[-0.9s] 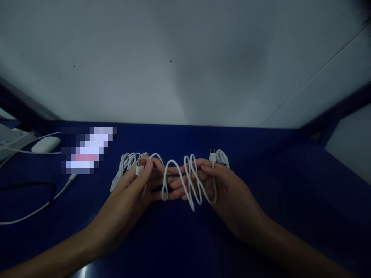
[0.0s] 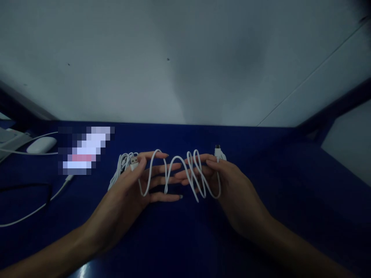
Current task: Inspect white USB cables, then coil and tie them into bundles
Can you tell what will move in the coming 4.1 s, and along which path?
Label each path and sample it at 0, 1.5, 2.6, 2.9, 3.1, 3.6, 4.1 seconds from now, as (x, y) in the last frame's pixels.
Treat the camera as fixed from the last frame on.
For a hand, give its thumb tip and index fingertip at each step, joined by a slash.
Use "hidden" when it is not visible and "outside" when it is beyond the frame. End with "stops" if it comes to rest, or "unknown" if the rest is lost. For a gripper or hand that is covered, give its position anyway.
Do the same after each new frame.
loosely coiled white USB cable: (185, 168) (187, 168) (187, 166) (188, 166) (187, 164) (188, 161) (189, 160)
left hand: (145, 158)/(165, 156) (146, 162)/(166, 155) (145, 161)/(166, 154) (146, 160)/(168, 156) (151, 165)/(174, 169) (151, 167)/(176, 168) (147, 167)/(170, 172)
right hand: (202, 158)/(187, 163) (202, 156)/(187, 159) (204, 153)/(188, 161) (204, 154)/(188, 163) (205, 152)/(190, 160) (207, 153)/(194, 159) (206, 153)/(193, 160)

